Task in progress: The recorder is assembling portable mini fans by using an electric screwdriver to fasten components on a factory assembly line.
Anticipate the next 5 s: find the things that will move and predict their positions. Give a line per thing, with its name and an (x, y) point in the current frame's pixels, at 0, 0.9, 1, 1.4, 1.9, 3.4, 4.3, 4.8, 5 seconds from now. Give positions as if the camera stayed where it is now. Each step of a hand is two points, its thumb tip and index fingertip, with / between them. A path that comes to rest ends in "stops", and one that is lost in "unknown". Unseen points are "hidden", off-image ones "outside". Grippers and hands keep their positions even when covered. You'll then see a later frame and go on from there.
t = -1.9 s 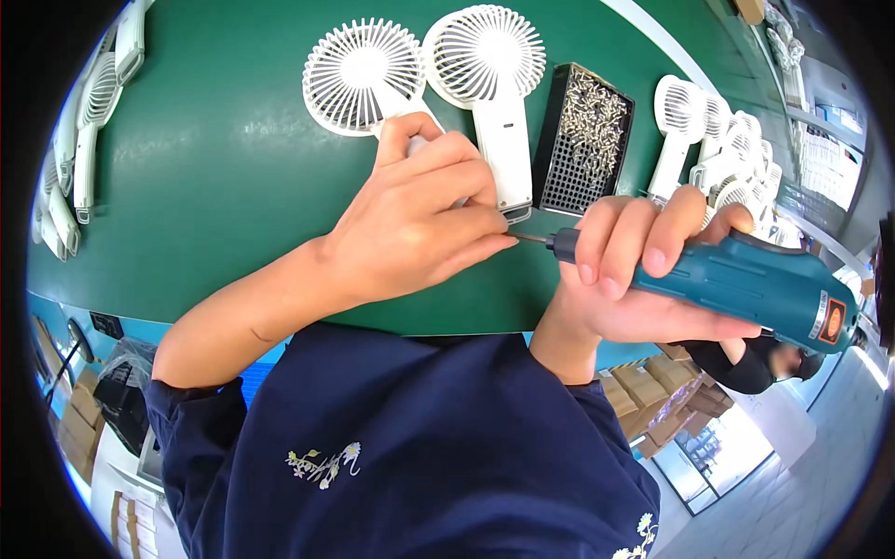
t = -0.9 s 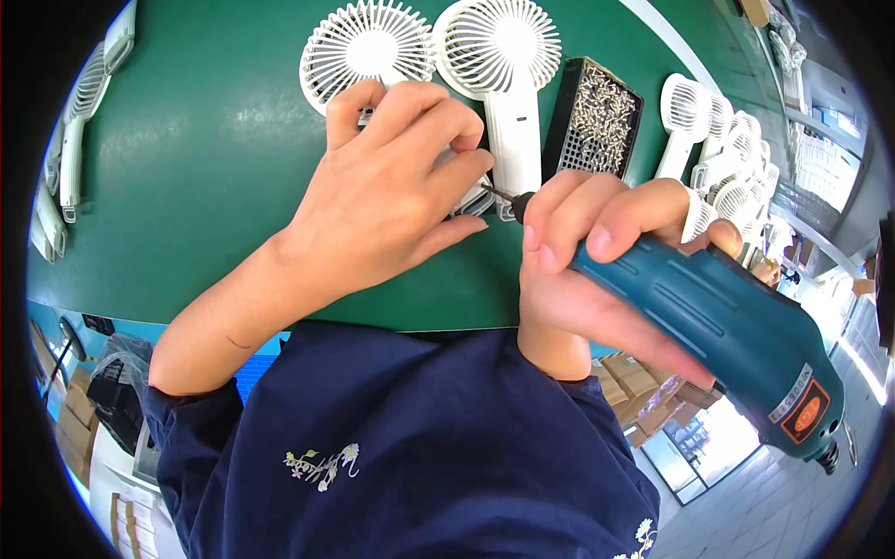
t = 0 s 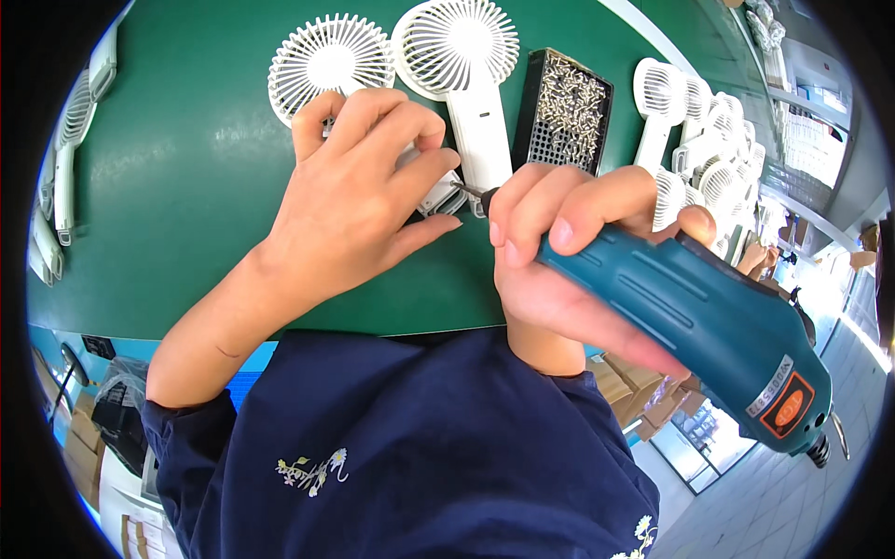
teal electric screwdriver: (664, 298) (708, 289) (712, 298) (700, 293) (682, 321) (539, 194) (555, 310) (530, 385) (547, 365)
white handheld mini fan: (359, 115) (360, 112) (362, 112) (367, 112) (368, 113) (345, 164) (316, 205) (336, 202) (319, 233)
left hand: (424, 216)/(441, 166) (439, 208)/(462, 166) (454, 219)/(478, 183) (462, 236)/(467, 219) (412, 232)/(450, 157) (423, 241)/(443, 191) (395, 262)/(404, 266) (378, 371)/(334, 319) (370, 328)/(406, 237)
right hand: (691, 391)/(731, 221) (720, 354)/(755, 248) (736, 365)/(770, 258) (742, 365)/(780, 229) (722, 404)/(758, 259) (457, 244)/(513, 178) (439, 302)/(463, 278) (417, 320)/(477, 303) (419, 331)/(468, 300)

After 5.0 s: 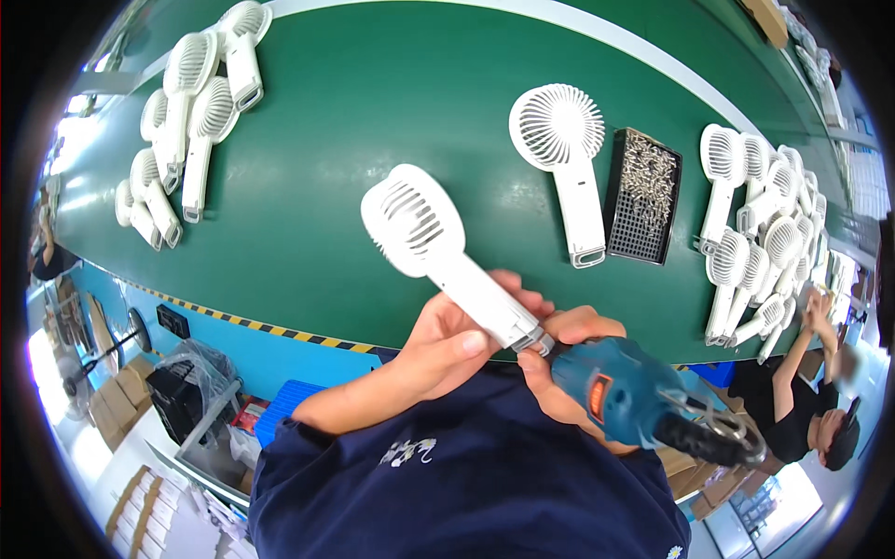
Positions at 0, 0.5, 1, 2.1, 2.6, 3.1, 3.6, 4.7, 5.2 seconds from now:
teal electric screwdriver: (615, 387) (617, 406) (639, 373) (569, 253) (557, 253) (604, 307) (606, 316) (608, 224) (631, 239)
white handheld mini fan: (447, 263) (404, 317) (396, 320) (437, 199) (402, 230) (410, 215) (419, 195) (484, 197) (473, 152)
white handheld mini fan: (571, 168) (571, 168) (571, 168) (571, 168) (571, 168) (571, 168) (571, 168) (571, 168) (554, 143)
left hand: (481, 339)/(514, 276) (502, 377)/(499, 322) (491, 374)/(489, 326) (467, 249)/(491, 183) (471, 301)/(474, 240) (444, 209)/(462, 225) (436, 195)/(468, 187) (540, 223)/(524, 221) (560, 180)/(532, 170)
right hand: (515, 352)/(559, 327) (507, 367)/(558, 339) (497, 385)/(563, 328) (509, 295)/(512, 264) (526, 285)/(508, 267) (503, 332)/(534, 306) (500, 331)/(543, 306) (573, 253)/(596, 253) (573, 248)/(611, 226)

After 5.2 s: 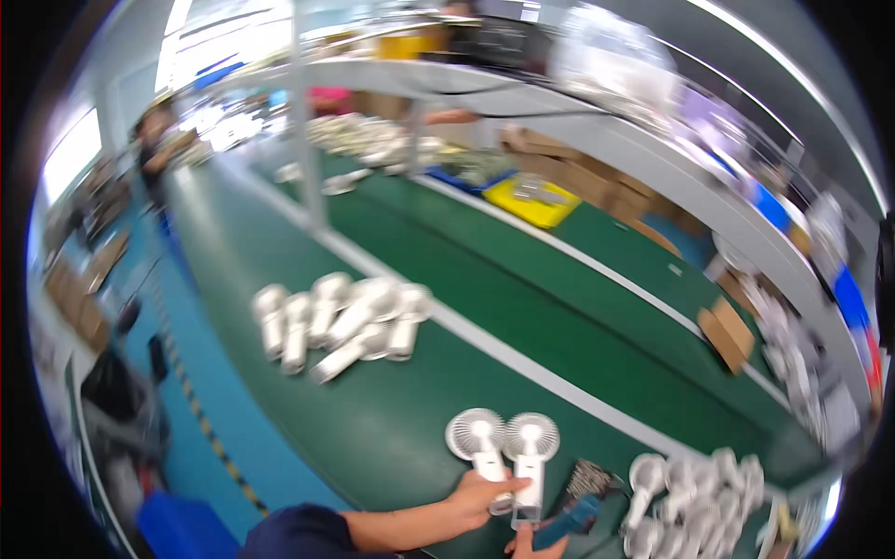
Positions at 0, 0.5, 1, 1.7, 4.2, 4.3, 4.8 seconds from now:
teal electric screwdriver: (565, 523) (577, 526) outside outside (580, 511) (576, 506) (550, 504)
white handheld mini fan: (484, 456) (496, 471) (585, 501) (746, 534) hidden hidden hidden
white handheld mini fan: (529, 461) (542, 470) (623, 514) (757, 544) hidden hidden hidden
left hand: (526, 481)/(512, 475) (533, 502)/(524, 496) (598, 535)/(592, 526) (672, 544)/(683, 536) (372, 558)/(387, 544) (350, 551)/(372, 539) (348, 367)/(347, 340)
right hand: (524, 523)/(554, 516) (532, 522)/(542, 511) (573, 558)/(585, 551) outside (575, 522)/(562, 497) (565, 514)/(556, 489) (522, 514)/(522, 494)

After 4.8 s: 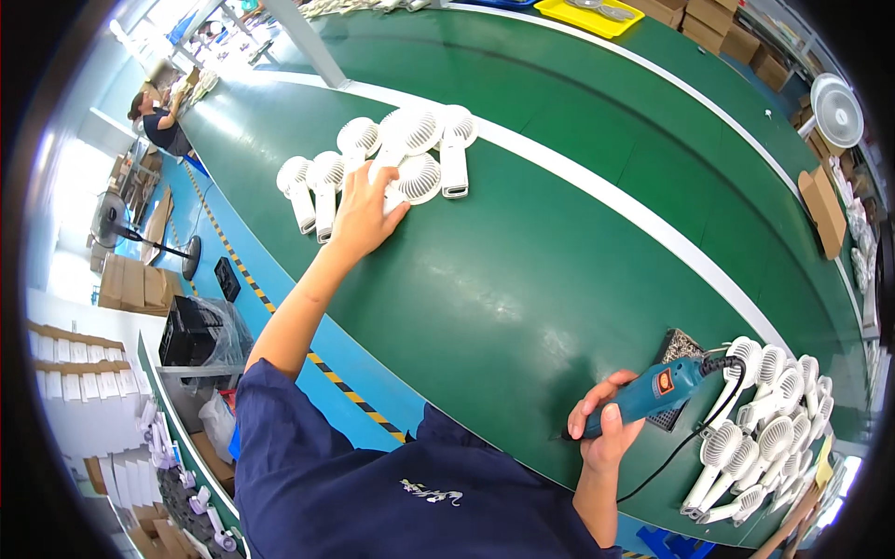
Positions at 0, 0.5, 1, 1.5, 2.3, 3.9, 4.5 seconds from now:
teal electric screwdriver: (646, 395) (647, 392) (733, 428) (756, 468) (754, 436) (727, 443) (728, 442)
white handheld mini fan: (397, 147) (397, 176) (600, 273) (557, 298) (594, 337) stops
white handheld mini fan: (399, 193) (414, 221) (589, 316) (632, 344) stops
left hand: (406, 206)/(400, 174) (415, 242)/(417, 220) (579, 342)/(587, 317) (527, 352)/(530, 332) (601, 417)/(631, 371) (610, 402)/(615, 397) (605, 404)/(611, 397)
right hand: (612, 405)/(614, 372) (617, 402)/(619, 370) (739, 459)/(752, 400) (749, 510)/(787, 437) (743, 480)/(762, 390) (737, 493)/(755, 393) (735, 493)/(750, 388)

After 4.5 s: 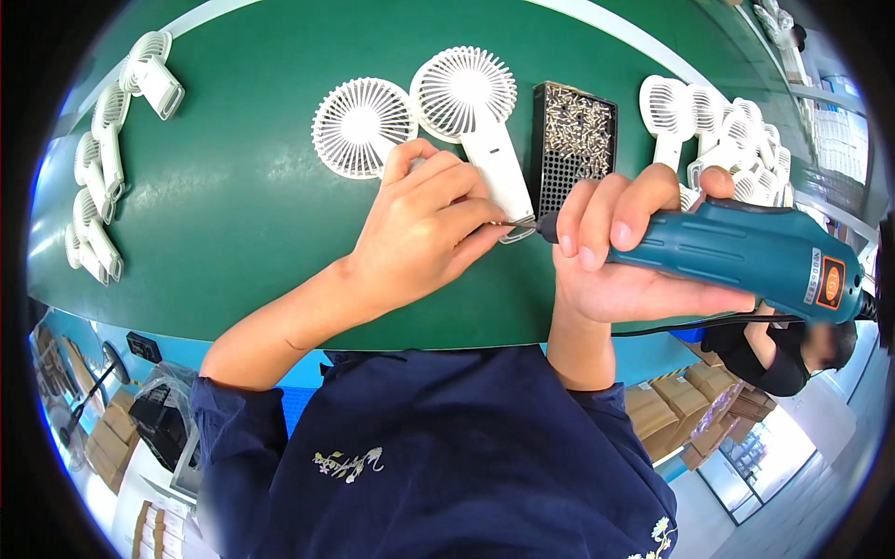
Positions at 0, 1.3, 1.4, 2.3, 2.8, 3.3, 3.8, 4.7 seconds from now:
teal electric screwdriver: (713, 249) (677, 290) (684, 283) (684, 270) (664, 276) (653, 299) (693, 339) (719, 314)
left hand: (492, 230)/(492, 221) (482, 226)/(487, 213) (485, 224)/(490, 211) (489, 233)/(490, 222) (484, 235)/(484, 224) (480, 235)/(480, 227) (487, 239)/(490, 227) (478, 259)/(478, 242)
right hand: (744, 322)/(725, 156) (719, 378)/(709, 193) (723, 368)/(725, 187) (725, 350)/(705, 182) (708, 360)/(678, 188) (681, 385)/(634, 223) (732, 410)/(758, 273) (764, 374)/(791, 256)

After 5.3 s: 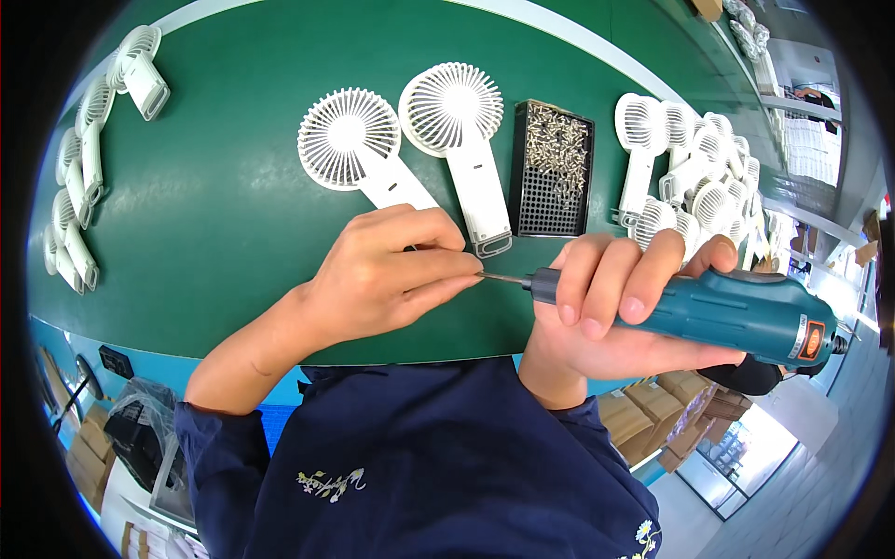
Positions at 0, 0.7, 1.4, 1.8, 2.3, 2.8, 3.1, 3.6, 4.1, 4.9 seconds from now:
teal electric screwdriver: (692, 307) (694, 306) (689, 299) (672, 323) (633, 329) (594, 317) (575, 340) (659, 354) (669, 327) (662, 275)
left hand: (460, 277)/(469, 263) (460, 271)/(465, 257) (462, 271)/(470, 255) (400, 213)/(425, 199) (422, 234)/(433, 196) (424, 236)/(433, 196) (426, 234)/(434, 196) (425, 223)/(447, 196) (443, 258)/(476, 203) (449, 278)/(454, 252)
right hand: (741, 364)/(737, 245) (744, 359)/(741, 252) (736, 352)/(730, 236) (718, 387)/(725, 255) (683, 414)/(665, 241) (666, 411)/(616, 213) (639, 440)/(583, 265) (717, 440)/(736, 309) (733, 399)/(733, 262) (737, 329)/(711, 206)

